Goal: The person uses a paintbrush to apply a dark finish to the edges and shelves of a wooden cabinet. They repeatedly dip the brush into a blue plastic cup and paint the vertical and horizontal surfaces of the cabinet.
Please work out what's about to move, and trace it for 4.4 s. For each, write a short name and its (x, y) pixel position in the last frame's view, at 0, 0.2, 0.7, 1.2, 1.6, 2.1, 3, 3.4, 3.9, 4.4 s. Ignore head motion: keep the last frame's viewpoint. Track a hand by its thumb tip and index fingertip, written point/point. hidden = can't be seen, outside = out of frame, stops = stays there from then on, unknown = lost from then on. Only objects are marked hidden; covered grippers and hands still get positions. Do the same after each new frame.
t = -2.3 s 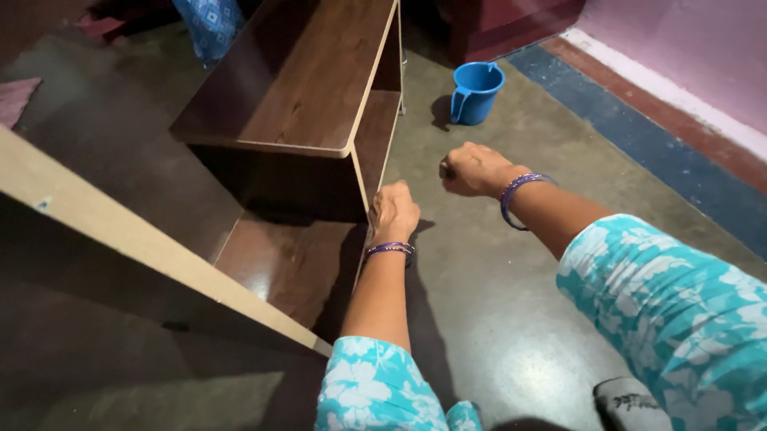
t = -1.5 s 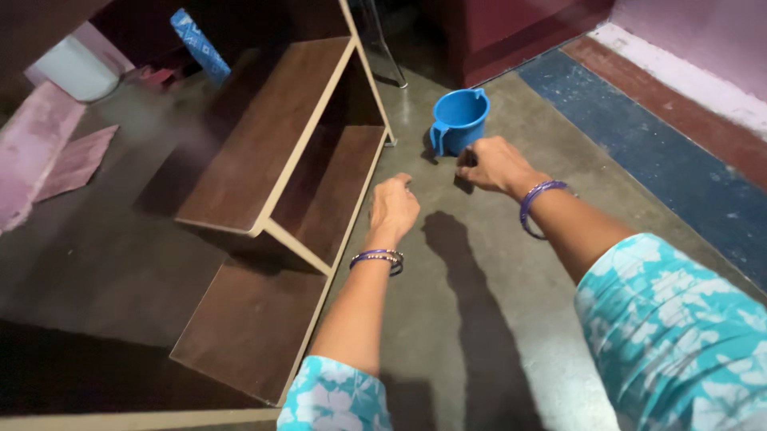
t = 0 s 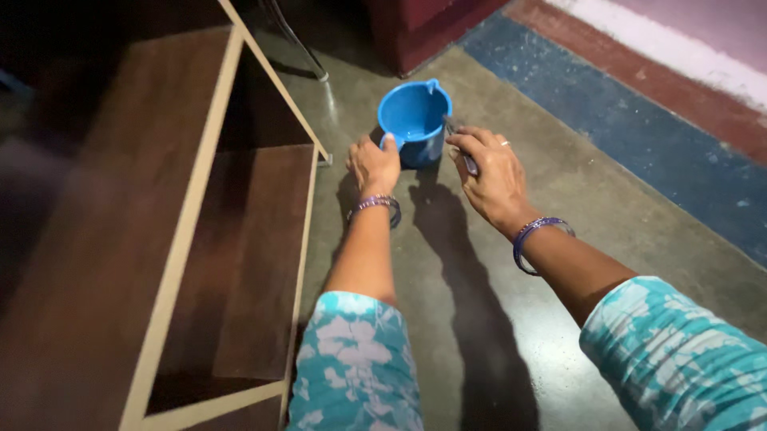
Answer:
blue plastic cup: (415, 121) (411, 126) (415, 148) (448, 113) (446, 72) (359, 102) outside (37, 213) (84, 196) (85, 188)
dark-handled paintbrush: (461, 145) (460, 145) (454, 137) (463, 93) outside hidden hidden outside outside outside
left hand: (390, 136)/(370, 139) (392, 133)/(379, 151) (409, 164)/(403, 179) (433, 128)/(429, 145) (394, 87)/(385, 113) (140, 166)/(192, 206) outside outside outside outside
right hand: (455, 154)/(449, 141) (451, 156)/(444, 141) (452, 159)/(437, 138) (478, 132)/(435, 105) (471, 37)/outside unknown

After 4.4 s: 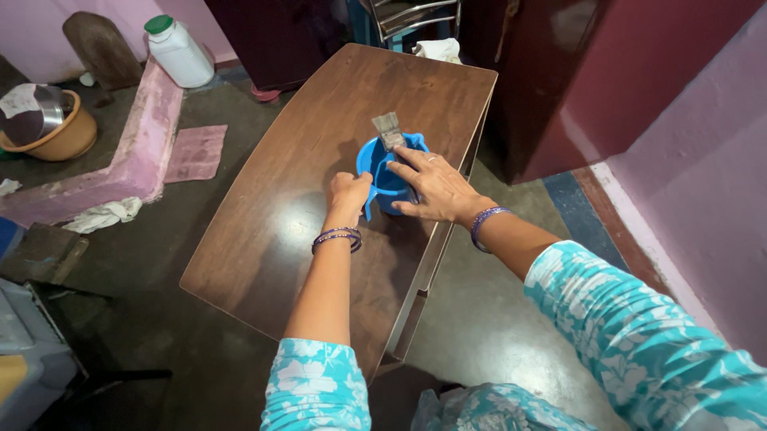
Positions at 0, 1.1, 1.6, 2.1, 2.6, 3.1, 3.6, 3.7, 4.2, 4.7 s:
blue plastic cup: (386, 171) (310, 307) stops
dark-handled paintbrush: (397, 151) (362, 240) stops
brown wooden cabinet: (330, 201) (330, 201) (330, 201) (330, 201) (355, 189) (350, 188) (349, 196) (349, 198) (353, 208) (350, 211)
left hand: (369, 174)/(364, 188) (431, 118)/(423, 116) (482, 148)/(477, 137) (494, 130)/(482, 110) (502, 115)/(496, 85) (507, 117)/(506, 92) (516, 132)/(517, 106) (519, 137)/(521, 109) (538, 154)/(541, 124) (545, 167)/(551, 140)
right hand: (398, 207)/(391, 163) (477, 147)/(473, 134) (527, 137)/(521, 133) (512, 105)/(510, 103) (502, 102)/(501, 100) (509, 104)/(504, 103) (519, 117)/(515, 115) (521, 121)/(518, 119) (536, 133)/(533, 135) (547, 149)/(544, 148)

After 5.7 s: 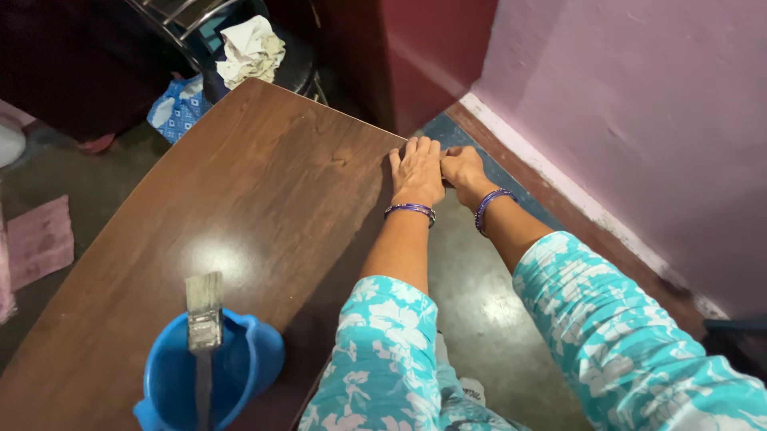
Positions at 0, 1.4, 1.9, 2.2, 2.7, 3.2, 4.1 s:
brown wooden cabinet: (222, 257) (228, 295) (236, 327) (233, 314) stops
left hand: (433, 182)/(436, 153) (509, 287)/(522, 256) (515, 290)/(524, 267) (493, 309)/(504, 278) (412, 364)/(423, 337) outside outside
right hand: (434, 159)/(432, 159) (516, 261)/(510, 256) (519, 272)/(521, 272) (516, 289)/(523, 274) (436, 359)/(433, 339) outside outside

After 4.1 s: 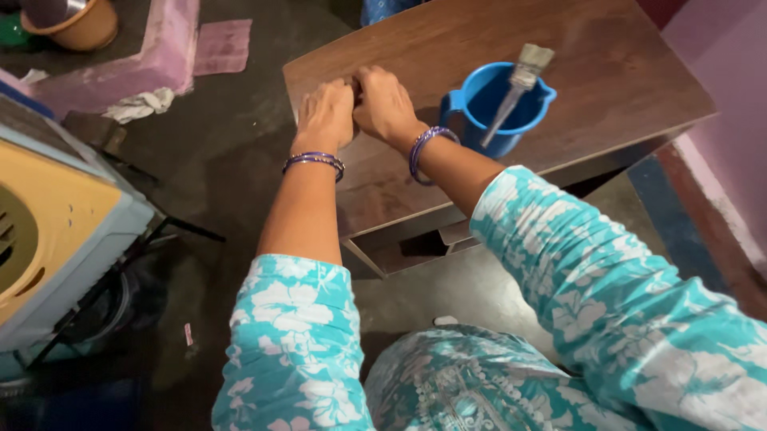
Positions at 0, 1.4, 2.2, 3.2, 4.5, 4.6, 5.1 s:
brown wooden cabinet: (491, 120) (388, 128) (387, 115) (402, 101) (405, 98) (404, 95) (402, 103)
left hand: (343, 111)/(348, 98) (344, 153)/(347, 131) (346, 143)/(325, 109) (337, 118)/(326, 83) (344, 114)/(341, 98) (346, 120)/(345, 102) (380, 159)/(382, 141)
right hand: (360, 98)/(359, 90) (333, 210)/(337, 159) (326, 179)/(334, 146) (315, 154)/(325, 123) (308, 143)/(324, 112) (309, 151)/(322, 121) (352, 194)/(368, 164)

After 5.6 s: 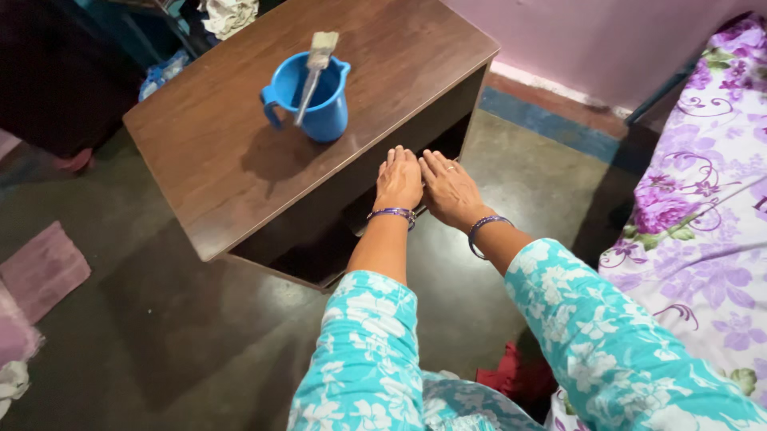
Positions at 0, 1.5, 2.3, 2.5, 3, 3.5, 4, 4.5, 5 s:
blue plastic cup: (310, 97) (310, 97) (310, 97) (310, 97) (310, 97) (310, 97) (310, 97) (313, 76) (360, 35)
dark-handled paintbrush: (314, 74) (314, 74) (314, 74) (314, 74) (314, 74) (314, 74) (314, 74) (320, 43) outside
brown wooden cabinet: (312, 132) (338, 107) (328, 123) (326, 126) (330, 117) stops
left hand: (417, 176)/(408, 153) (498, 59)/(499, 48) (503, 65)/(506, 52) (504, 69)/(507, 55) (490, 70)/(499, 50) (397, 34)/(397, 28) (289, 58)/(283, 53) (284, 80)/(281, 78) (322, 63)/(321, 60)
right hand: (425, 188)/(422, 159) (495, 54)/(494, 59) (497, 65)/(498, 71) (497, 69)/(498, 74) (496, 66)/(503, 58) (397, 55)/(397, 39) (323, 75)/(305, 60) (324, 90)/(308, 80) (365, 1)/outside

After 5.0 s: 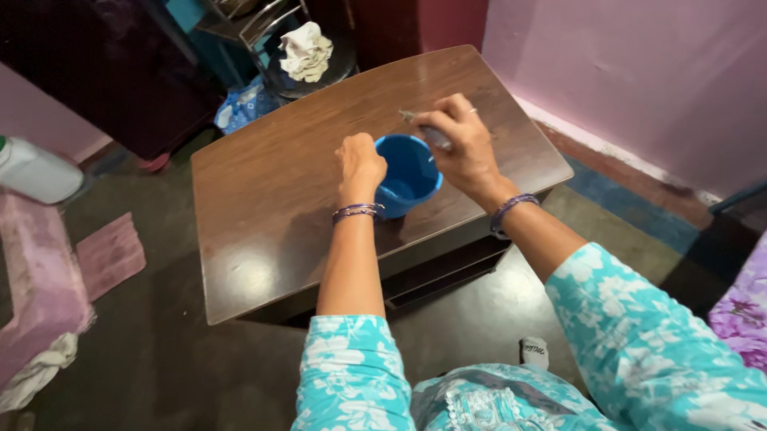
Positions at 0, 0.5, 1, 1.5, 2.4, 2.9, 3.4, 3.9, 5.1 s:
blue plastic cup: (405, 175) (519, 114) (555, 95) (556, 74) (548, 95) (591, 128) (610, 159) (571, 154) (493, 121)
dark-handled paintbrush: (429, 129) (632, 60) (618, 69) (609, 49) (590, 53) (632, 74) (651, 90) (635, 87) (596, 119)
left hand: (370, 157)/(370, 151) (482, 105)/(475, 101) (522, 88)/(513, 88) (524, 67)/(514, 70) (514, 96)/(502, 101) (558, 128)/(543, 135) (578, 162)/(568, 170) (541, 163)/(541, 173) (526, 160)/(530, 152)
right hand: (421, 134)/(416, 120) (637, 50)/(623, 52) (633, 57)/(620, 60) (623, 34)/(609, 39) (604, 36)/(585, 46) (650, 57)/(630, 66) (675, 69)/(650, 82) (661, 67)/(635, 81) (612, 103)/(600, 110)

